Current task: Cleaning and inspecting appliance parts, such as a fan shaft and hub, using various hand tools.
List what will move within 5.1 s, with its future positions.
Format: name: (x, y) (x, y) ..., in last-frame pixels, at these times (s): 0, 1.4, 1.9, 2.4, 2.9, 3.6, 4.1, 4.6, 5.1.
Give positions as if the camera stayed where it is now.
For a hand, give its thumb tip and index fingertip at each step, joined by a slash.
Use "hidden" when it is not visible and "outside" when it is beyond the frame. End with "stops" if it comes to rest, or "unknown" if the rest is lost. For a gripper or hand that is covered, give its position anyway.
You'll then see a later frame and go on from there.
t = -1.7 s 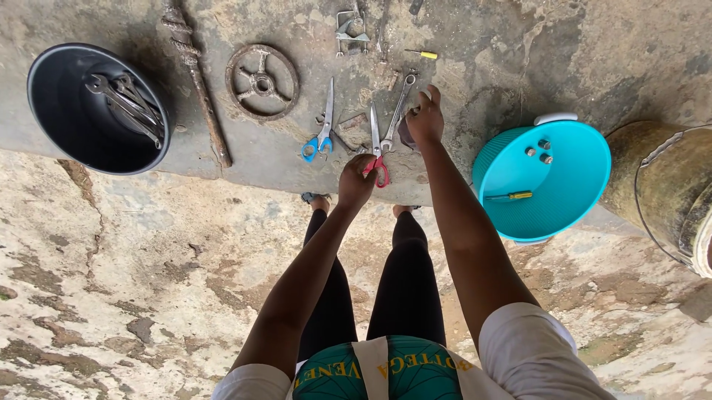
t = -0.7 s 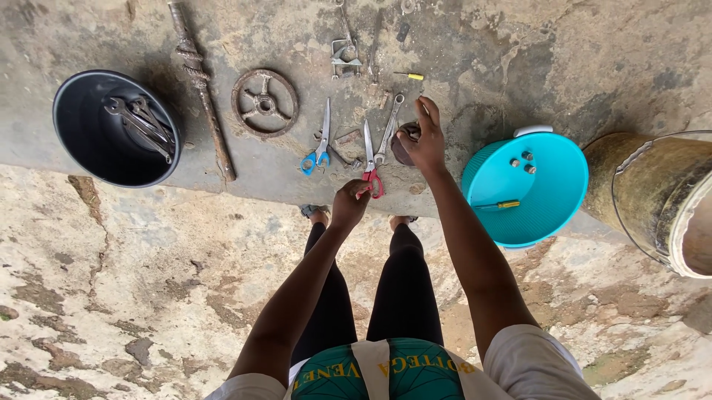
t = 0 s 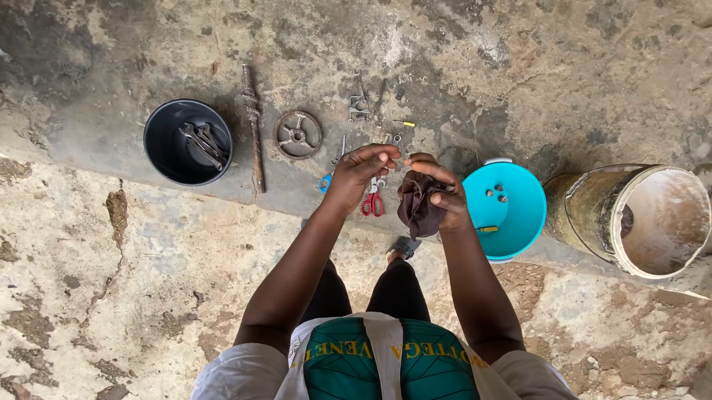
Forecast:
dark brown cloth rag: (419, 206) (400, 256) (443, 256) (503, 259) (485, 269) (391, 293) (394, 294) (407, 282) (424, 281)
small wire spring clip: (400, 160) (386, 223) (426, 221) (466, 216) (474, 241) (435, 249) (405, 256) (421, 244) (425, 203)
left hand: (385, 157)/(395, 150) (379, 216)/(381, 216) (413, 217)/(415, 216) (453, 212)/(457, 213) (465, 233)/(463, 230) (387, 244)/(390, 239) (395, 254)/(396, 250) (406, 242)/(405, 239) (412, 206)/(412, 208)
right hand: (436, 199)/(417, 166) (369, 247)/(401, 214) (409, 254)/(441, 217) (509, 250)/(538, 248) (489, 265)/(496, 265) (403, 286)/(406, 299) (406, 272)/(412, 280) (421, 263)/(428, 271) (444, 274)/(452, 280)

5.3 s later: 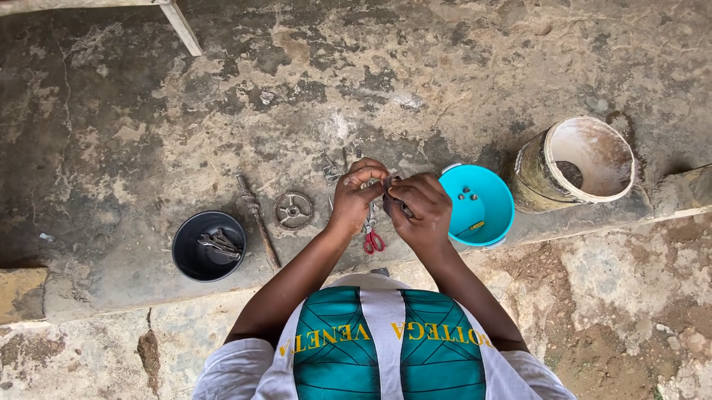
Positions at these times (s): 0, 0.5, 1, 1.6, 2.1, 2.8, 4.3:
dark brown cloth rag: (393, 198) (408, 192) (377, 204) (388, 193) (385, 191) (380, 201) (379, 211)
small wire spring clip: (392, 181) (384, 180) (380, 180) (379, 180) hidden hidden (370, 190)
left hand: (388, 187)/(388, 182) (381, 178)/(379, 177) (378, 178)/(375, 177) (377, 181)/(375, 178) (369, 182)/(368, 178) (371, 190)/(372, 184) (368, 188)/(370, 186)
right hand: (392, 196)/(392, 191) (418, 193)/(418, 188) (373, 223)/(368, 216) (383, 206)/(383, 201) (379, 207)/(374, 200) (379, 210)/(374, 201) (380, 202)/(382, 190)

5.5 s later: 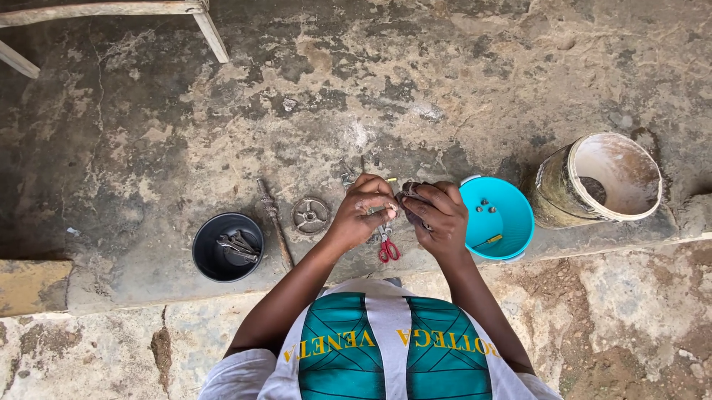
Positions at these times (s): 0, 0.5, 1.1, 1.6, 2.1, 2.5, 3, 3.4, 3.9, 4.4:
dark brown cloth rag: (409, 200) (414, 205) (419, 206) (421, 209) (411, 205) (411, 215) (424, 211) (412, 230) (408, 224) (409, 230)
small wire spring clip: (396, 204) (398, 210) (398, 215) (401, 221) (398, 225) (397, 229) (401, 223) (398, 225) (396, 227) (396, 236)
left hand: (396, 216)/(394, 207) (397, 223)/(394, 217) (399, 227)/(396, 226) (396, 234)/(396, 236) (392, 238)/(394, 242) (393, 234)/(398, 235) (395, 231)/(396, 237) (396, 235)/(396, 238) (392, 230)/(393, 233) (392, 237)/(395, 240)
right hand: (406, 210)/(404, 198) (412, 215)/(407, 200) (412, 216)/(410, 201) (415, 222)/(409, 205) (411, 219)/(398, 207) (399, 237)/(396, 224) (429, 223)/(420, 205) (403, 234)/(393, 219) (400, 219)/(399, 211) (401, 238)/(398, 226)

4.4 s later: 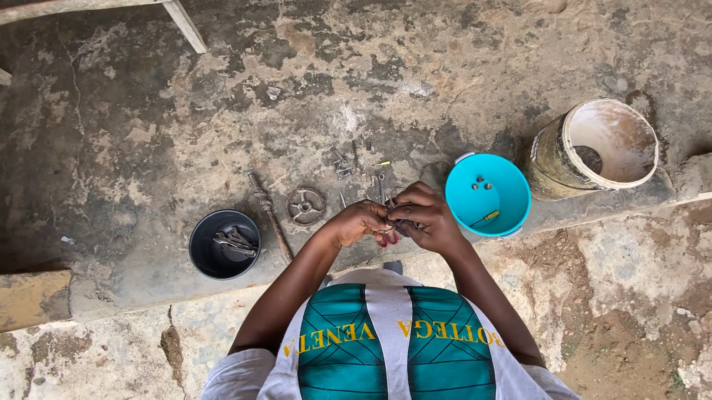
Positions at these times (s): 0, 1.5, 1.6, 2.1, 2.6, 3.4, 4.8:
dark brown cloth rag: (403, 220) (404, 212) (411, 206) (415, 203) (406, 224) (404, 236) (489, 291)
small wire spring clip: (390, 226) (392, 200) (393, 201) (389, 205) (393, 201) (394, 205) (490, 261)
left hand: (387, 226)/(391, 228) (386, 199)/(389, 203) (388, 202)/(392, 204) (390, 199)/(388, 199) (388, 196)/(387, 196) (387, 205)/(386, 197) (481, 262)/(481, 257)
right hand: (395, 228)/(392, 217) (406, 210)/(407, 201) (417, 205)/(418, 192) (422, 203)/(423, 192) (397, 209)/(404, 198) (403, 216)/(406, 213) (496, 273)/(500, 270)

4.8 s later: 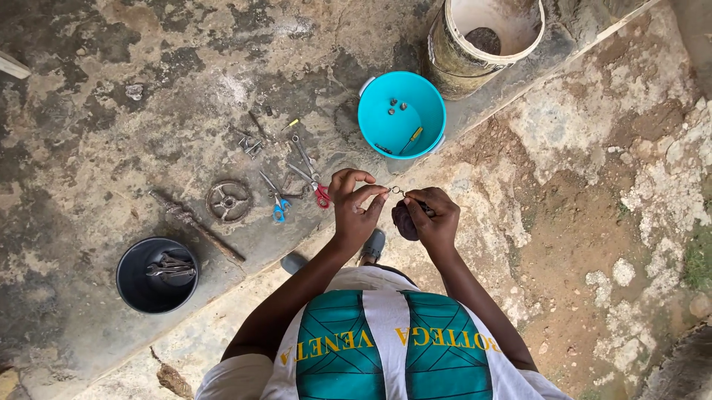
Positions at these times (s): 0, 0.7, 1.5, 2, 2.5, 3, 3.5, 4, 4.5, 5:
dark brown cloth rag: (406, 220) (453, 193) (421, 150) (426, 144) (418, 133) (407, 138) (408, 146) (410, 152) (416, 148) (417, 154)
small wire spring clip: (396, 191) (454, 162) (422, 118) (407, 108) (389, 113) (377, 127) (376, 136) stops
left hand: (387, 196)/(385, 192) (436, 173)/(435, 170) (405, 156)/(410, 131) (407, 146)/(395, 128) (408, 143)/(384, 134) (395, 161)/(396, 161) (399, 156)/(395, 155) (388, 151)/(377, 148) (393, 132)/(387, 122) (398, 125)/(394, 117)
right hand: (408, 200)/(410, 195) (456, 174)/(457, 170) (428, 131)/(430, 122) (417, 130)/(411, 106) (406, 129)/(391, 111) (394, 136)/(378, 120) (394, 142)/(378, 130) (404, 139)/(402, 130) (413, 136)/(410, 130) (413, 142)/(409, 141)

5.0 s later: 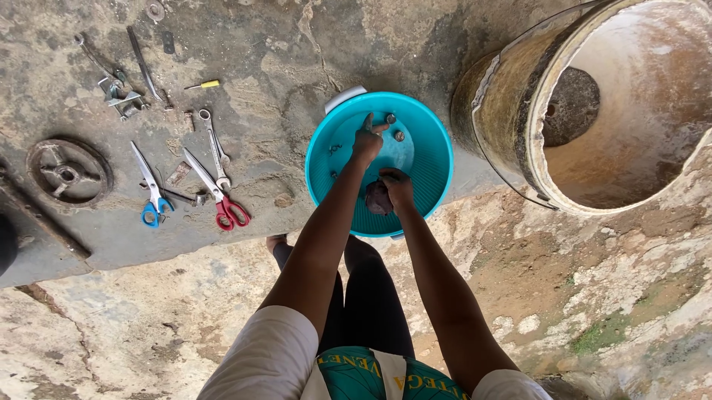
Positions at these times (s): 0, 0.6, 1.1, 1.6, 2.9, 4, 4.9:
dark brown cloth rag: (378, 197) (339, 206) (244, 199) (241, 172) stops
left hand: (381, 132)/(381, 116) (349, 223)/(342, 184) (241, 208)/(231, 190) (265, 204)/(259, 185) (349, 205)/(352, 193) (322, 206)/(319, 192) (216, 227)/(206, 217)
right hand: (383, 177)/(380, 171) (353, 182)/(349, 184) (248, 203)/(235, 180) (274, 201)/(267, 190) (401, 140)/(407, 132) (359, 156)/(361, 146) (283, 151)/(278, 146)

